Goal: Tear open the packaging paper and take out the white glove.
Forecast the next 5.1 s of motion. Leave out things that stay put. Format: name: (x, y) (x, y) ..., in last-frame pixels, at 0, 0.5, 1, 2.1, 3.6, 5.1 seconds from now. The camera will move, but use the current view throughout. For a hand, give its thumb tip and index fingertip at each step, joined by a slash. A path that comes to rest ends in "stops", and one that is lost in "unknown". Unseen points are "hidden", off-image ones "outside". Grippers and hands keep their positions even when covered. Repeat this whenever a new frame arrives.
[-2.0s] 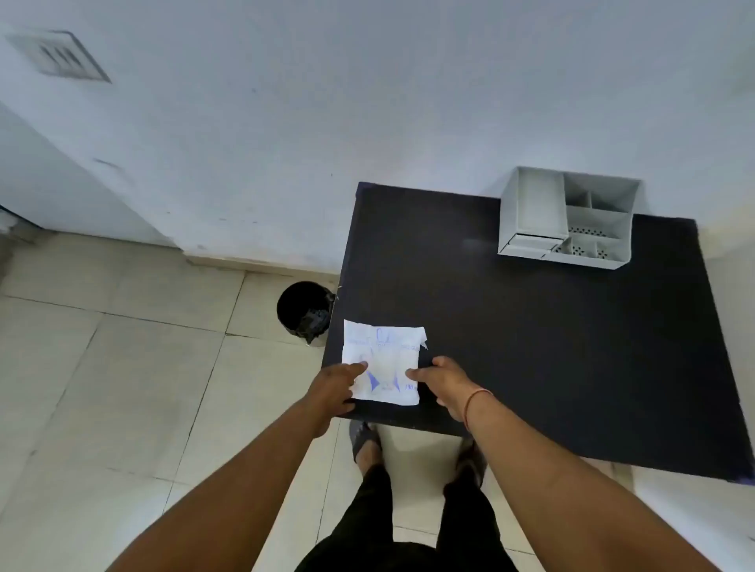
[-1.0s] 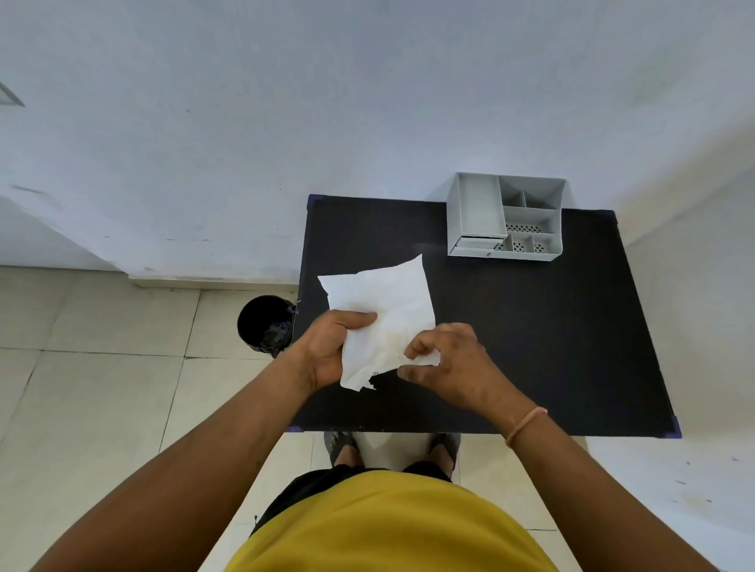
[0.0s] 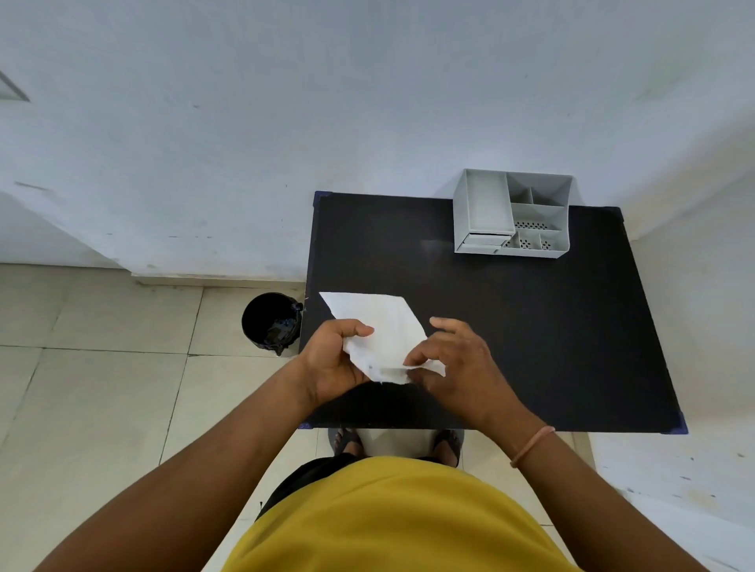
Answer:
white packaging paper with blue print: (380, 336) (406, 339) (414, 346) (396, 352) (452, 377) (390, 337)
left hand: (371, 340)/(384, 319) (382, 321)/(385, 322) (395, 351)/(383, 323) (382, 345)/(386, 344) (431, 330)/(430, 329) (356, 328)/(368, 325)
right hand: (410, 374)/(406, 361) (428, 340)/(429, 334) (432, 345)/(442, 324) (384, 359)/(394, 340) (433, 327)/(434, 328) (431, 364)/(426, 335)

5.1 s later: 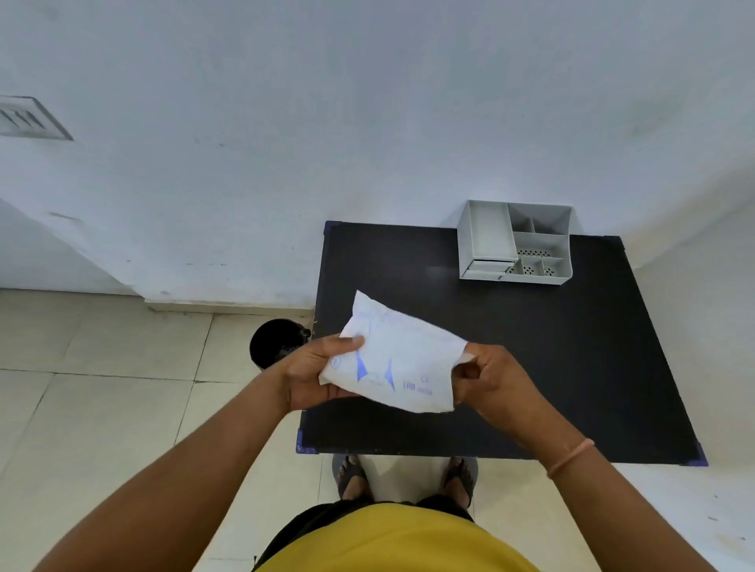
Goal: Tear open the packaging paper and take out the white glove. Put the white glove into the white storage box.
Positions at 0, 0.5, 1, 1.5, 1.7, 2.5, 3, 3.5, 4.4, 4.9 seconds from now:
white packaging paper with blue print: (398, 356) (404, 386) (406, 384) (390, 380) (371, 378) (362, 366) stops
white glove: hidden hidden hidden (472, 389) (484, 382) (495, 378) (543, 382) (602, 352) (603, 348) (588, 333)
left hand: (364, 346)/(376, 344) (371, 374)/(382, 368) (371, 375)/(378, 367) (346, 357)/(351, 370) (335, 359)/(339, 370) (482, 358)/(481, 357) (529, 374)/(521, 349) (579, 293)/(559, 294) (590, 310)/(583, 311) (586, 311)/(567, 305)
right hand: (438, 381)/(433, 353) (434, 403)/(424, 388) (435, 389)/(422, 371) (468, 381)/(461, 368) (512, 375)/(508, 370) (530, 379)/(507, 362) (572, 356)/(554, 358) (617, 314)/(577, 317) (608, 304)/(584, 309) (644, 324)/(605, 318)

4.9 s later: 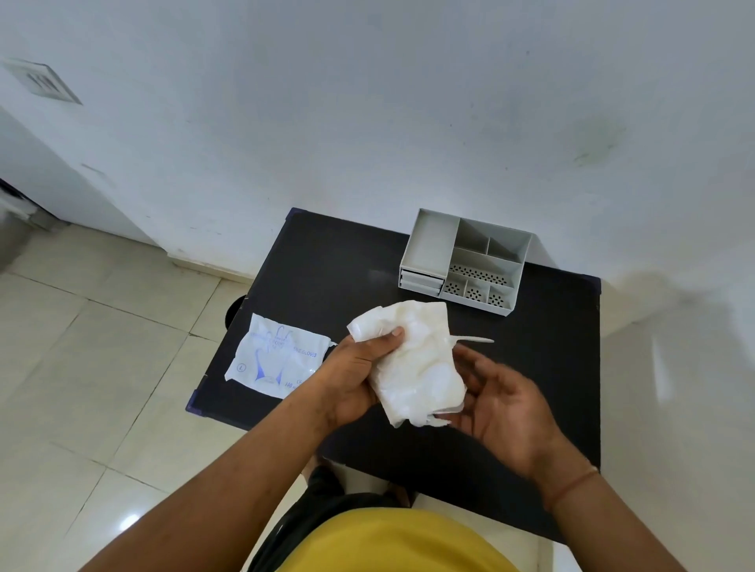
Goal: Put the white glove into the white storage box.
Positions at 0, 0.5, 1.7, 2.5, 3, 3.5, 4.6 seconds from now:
white glove: (412, 361) (414, 371) (385, 339) (445, 318) (440, 319) (420, 301) (415, 305)
white storage box drawer: (421, 281) (421, 281) (421, 281) (423, 271) (409, 288) (409, 268) (409, 268)
left hand: (406, 336)/(409, 328) (419, 358)/(418, 338) (382, 318)/(389, 307) (413, 276)/(411, 279) (396, 317)/(389, 321) (405, 288)/(401, 275) (406, 288)/(407, 279)
right hand: (473, 366)/(447, 351) (434, 360)/(437, 348) (396, 335)/(391, 328) (452, 314)/(448, 310) (445, 315)/(444, 308) (427, 297)/(436, 285) (434, 296)/(433, 287)

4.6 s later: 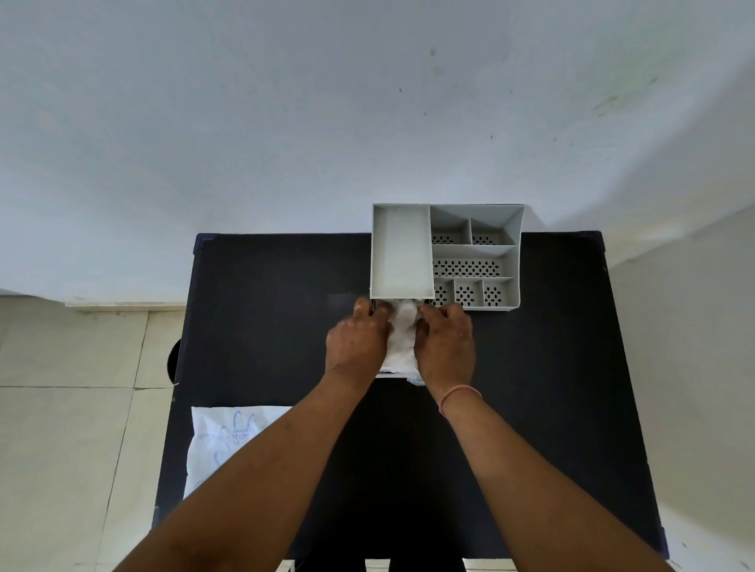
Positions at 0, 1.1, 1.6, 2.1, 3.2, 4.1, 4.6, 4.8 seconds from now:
white glove: (402, 342) (407, 338) (402, 332) (399, 333) (403, 318) (404, 311) stops
white storage box drawer: (396, 363) (396, 363) (396, 363) (396, 363) (402, 327) (404, 319) (402, 312) (401, 311)
left hand: (385, 324)/(383, 307) (400, 356)/(390, 308) (410, 361)/(388, 305) (405, 376)/(400, 324) (393, 339)/(387, 324) (384, 329)/(390, 317) (381, 324)/(388, 308) (375, 317)/(372, 310)
right hand: (424, 326)/(419, 312) (438, 354)/(439, 346) (422, 354)/(418, 345) (425, 348)/(419, 305) (429, 362)/(418, 322) (426, 353)/(421, 312) (421, 339)/(414, 303) (438, 329)/(427, 323)

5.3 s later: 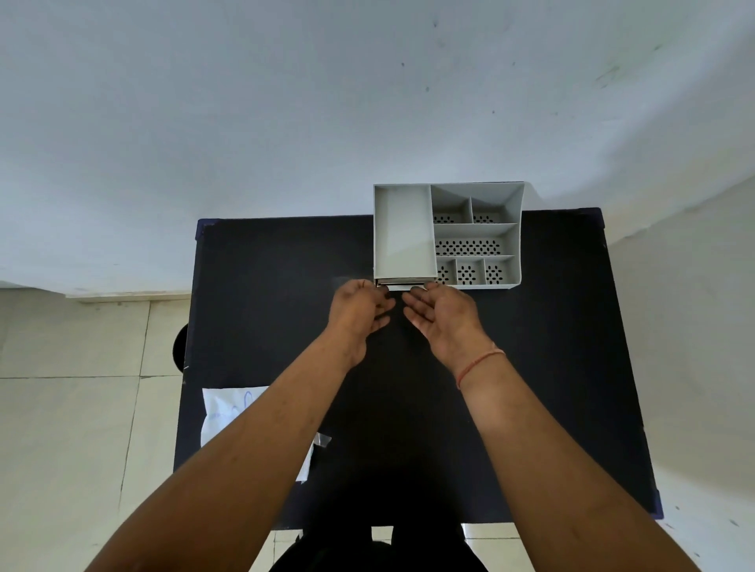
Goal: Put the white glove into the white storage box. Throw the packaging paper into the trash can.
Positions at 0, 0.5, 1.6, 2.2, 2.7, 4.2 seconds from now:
white packaging paper with blue print: (232, 413) (244, 448) outside outside outside (164, 339)
left hand: (379, 299)/(380, 295) (252, 410)/(241, 405) (148, 467)/(168, 452) outside outside (173, 341)/(172, 340)
right hand: (423, 301)/(415, 288) (284, 404)/(302, 362) (189, 488)/(180, 448) outside outside (199, 346)/(204, 341)

